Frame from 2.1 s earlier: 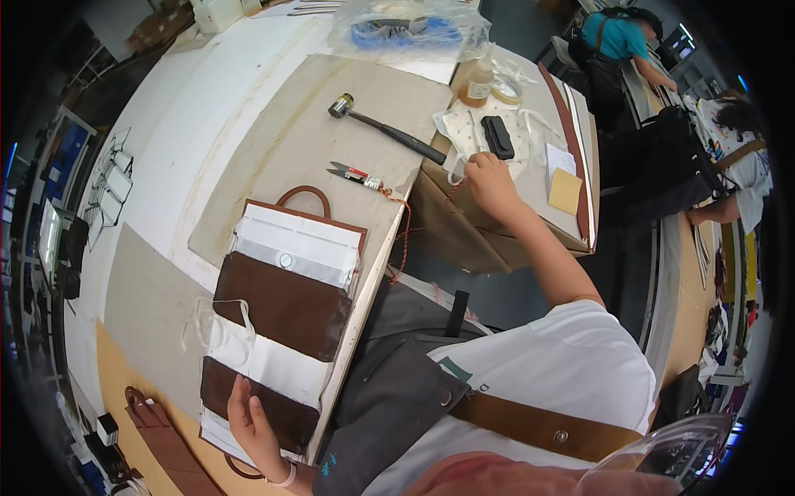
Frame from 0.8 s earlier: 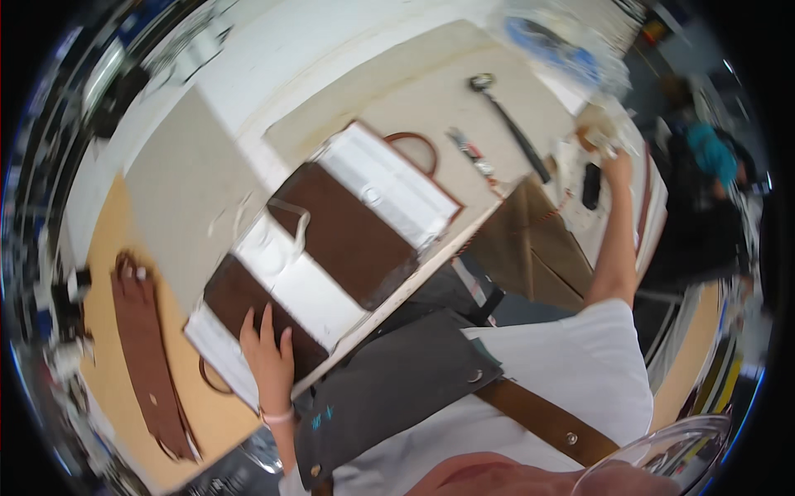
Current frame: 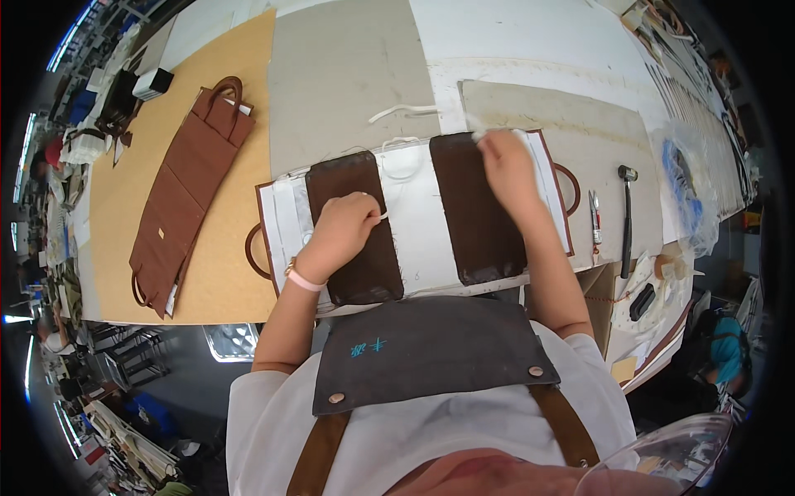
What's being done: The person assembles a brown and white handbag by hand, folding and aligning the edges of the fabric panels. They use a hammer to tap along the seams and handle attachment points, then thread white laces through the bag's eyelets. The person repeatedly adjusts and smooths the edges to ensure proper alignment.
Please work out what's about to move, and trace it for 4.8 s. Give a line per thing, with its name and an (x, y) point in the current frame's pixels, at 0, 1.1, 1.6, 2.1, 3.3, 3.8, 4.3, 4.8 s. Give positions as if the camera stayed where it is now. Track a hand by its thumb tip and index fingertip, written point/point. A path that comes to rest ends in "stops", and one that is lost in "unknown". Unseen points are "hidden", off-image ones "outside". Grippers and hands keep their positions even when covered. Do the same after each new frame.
long white tape strip: (416, 196) (419, 205) (416, 202) (302, 184) (302, 181) (307, 184) (314, 180) (314, 179)
curled white backing strip: (407, 110) (487, 79) stops
left hand: (372, 216)/(371, 212) (315, 223)/(319, 221) (308, 219)/(317, 209) (289, 190)/(285, 182) (276, 202)/(279, 182) (296, 216)/(295, 189) (302, 220)/(299, 187) (302, 219)/(298, 184)
right hand: (485, 145)/(483, 143) (556, 197)/(559, 200) (330, 226)/(330, 217) (310, 180)/(318, 187) (318, 180)/(327, 185) (315, 179)/(326, 185) (344, 183)/(325, 179) (337, 180)/(329, 181)

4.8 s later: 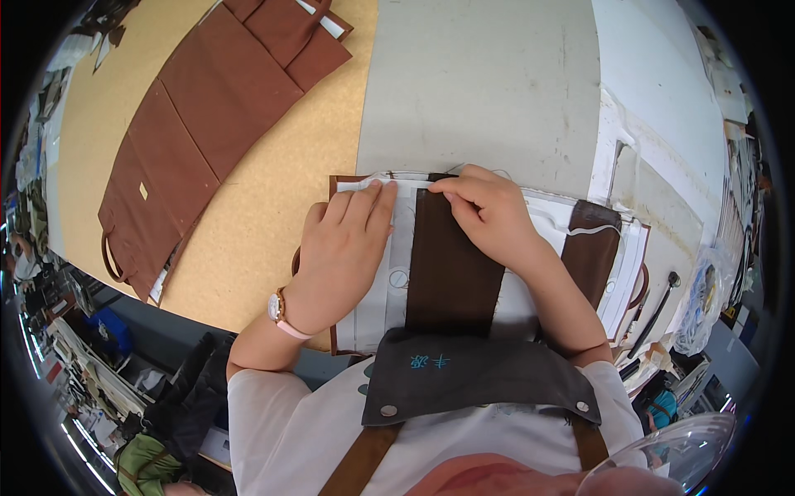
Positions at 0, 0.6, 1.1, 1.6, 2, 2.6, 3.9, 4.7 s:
long white tape strip: (419, 184) (422, 185) (468, 194) (479, 192) (480, 190) (475, 189) (523, 196) (537, 198)
left hand: (381, 230)/(393, 184) (382, 228)/(403, 187) (406, 241)/(414, 189) (407, 241)/(418, 187) (407, 237)/(425, 189) (424, 240)/(436, 187) (462, 239)/(460, 181) unknown
right hand: (450, 197)/(438, 192) (450, 193)/(436, 188) (509, 221)/(491, 206) (513, 203)/(500, 193) (509, 202)/(495, 192) (505, 202)/(494, 191) (539, 195)/(549, 206) (581, 209)/(588, 220)

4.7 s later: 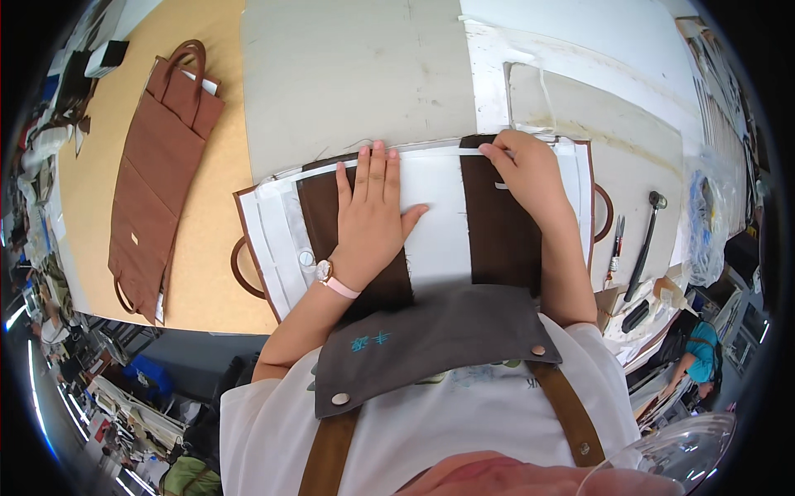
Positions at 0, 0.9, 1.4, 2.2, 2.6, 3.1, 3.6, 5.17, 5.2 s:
long white tape strip: (432, 153) (435, 148) (459, 143) (435, 171) (438, 179) (426, 182) (424, 179) (406, 182) (396, 183)
right hand: (485, 148)/(501, 157) (473, 139)/(489, 147) (471, 138)/(485, 145) (487, 179)/(501, 172) (458, 188)/(465, 188) (494, 175)/(505, 184) (488, 173)/(499, 181) stops

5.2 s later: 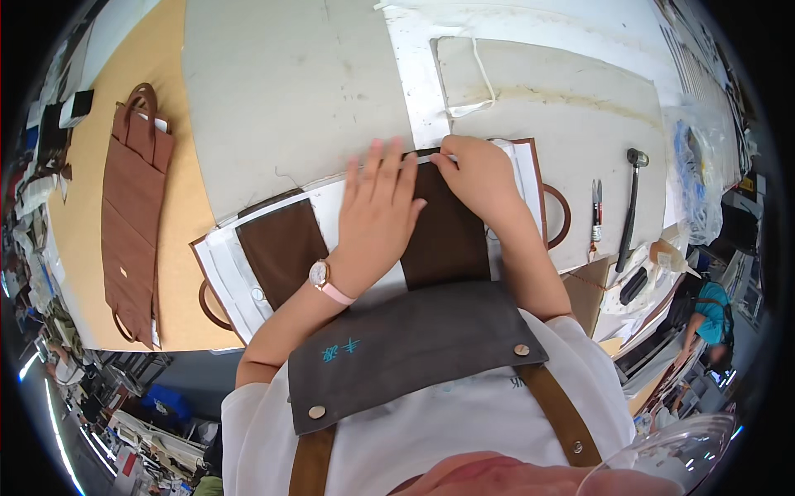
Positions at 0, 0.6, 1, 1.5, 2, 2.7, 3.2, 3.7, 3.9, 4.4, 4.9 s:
brown and white handbag panel: (369, 246) (369, 246) (369, 246) (369, 246) (369, 246) (369, 246) (369, 246) (331, 266) (310, 274) (292, 273) (294, 266)
long white tape strip: (342, 184) (349, 181) (348, 180) (345, 180) (342, 181) (348, 175) (346, 173) (322, 192) (298, 200) (281, 207) (283, 201)
left hand: (418, 202)/(414, 155) (429, 210)/(420, 158) (446, 203)/(449, 155) (451, 191)/(460, 156) (455, 190)/(466, 156) (453, 210)/(460, 163) (272, 262)/(242, 231) (273, 257)/(241, 223) (268, 269)/(239, 233) (254, 262)/(231, 229) (216, 246)/(213, 226)
right hand: (433, 157)/(452, 161) (481, 149)/(491, 151) (479, 148)/(491, 148) (496, 150)/(509, 151) (504, 147)/(511, 150) (488, 173)/(487, 141) (470, 142)/(470, 126) (237, 211)/(226, 207) (238, 215)/(229, 213) (239, 208)/(232, 208) (249, 225)/(230, 222)

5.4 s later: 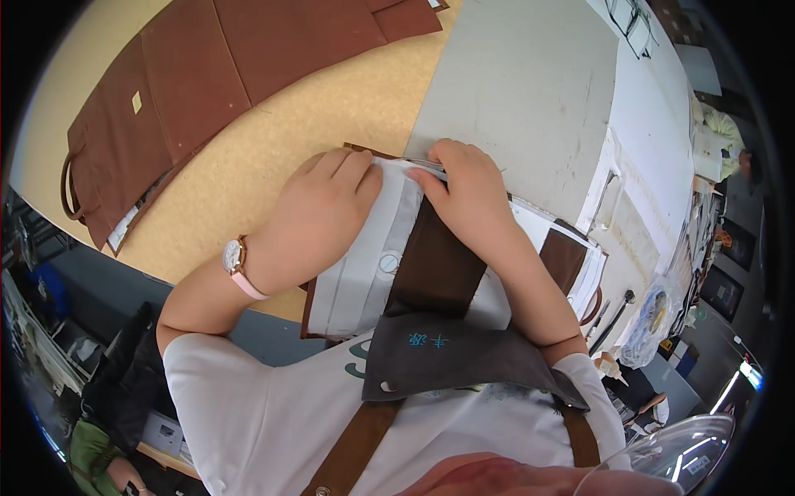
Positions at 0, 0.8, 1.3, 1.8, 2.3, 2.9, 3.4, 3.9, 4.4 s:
left hand: (358, 194)/(379, 167) (371, 210)/(398, 166) (369, 201)/(386, 157) (362, 195)/(371, 154) (382, 217)/(413, 171) (374, 208)/(393, 173) (404, 221)/(424, 179) (404, 208)/(411, 166) (402, 209)/(417, 170)
right hand: (418, 175)/(437, 167) (425, 188)/(410, 163) (416, 190)/(400, 165) (422, 173)/(416, 159) (428, 168)/(427, 163) (431, 194)/(422, 174) (441, 173)/(443, 168) (438, 196)/(435, 190) (424, 171)/(426, 168)

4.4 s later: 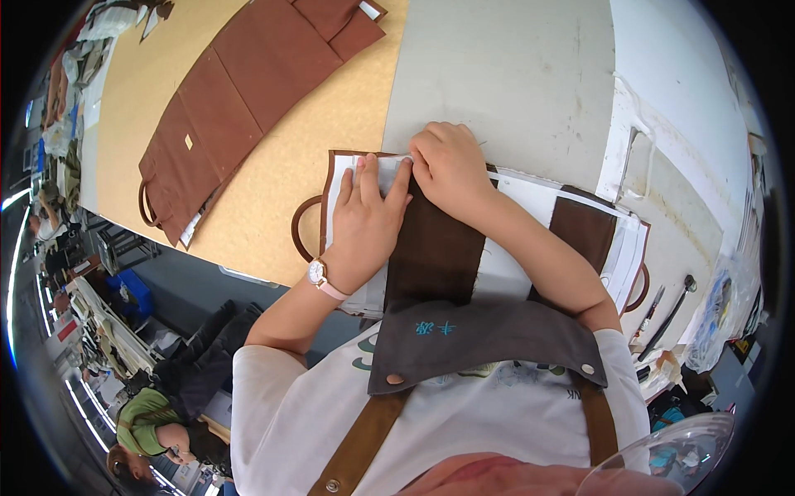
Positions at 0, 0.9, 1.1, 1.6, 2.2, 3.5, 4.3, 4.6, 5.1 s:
long white tape strip: (525, 184) (546, 189) (542, 188) (533, 185) stops
left hand: (403, 196)/(406, 160) (406, 207)/(412, 169) (405, 210)/(429, 177) (404, 205)/(428, 170) (404, 203)/(431, 166) (404, 194)/(424, 166) (403, 192)/(415, 163) (402, 192)/(415, 168) (400, 182)/(387, 150)
right hand: (418, 160)/(418, 156) (456, 165)/(454, 143) (457, 172)/(455, 158) (444, 176)/(446, 172) (464, 179)/(461, 173) (448, 176)/(440, 168) (439, 182)/(427, 164) (436, 181)/(425, 164) (451, 167)/(447, 152)

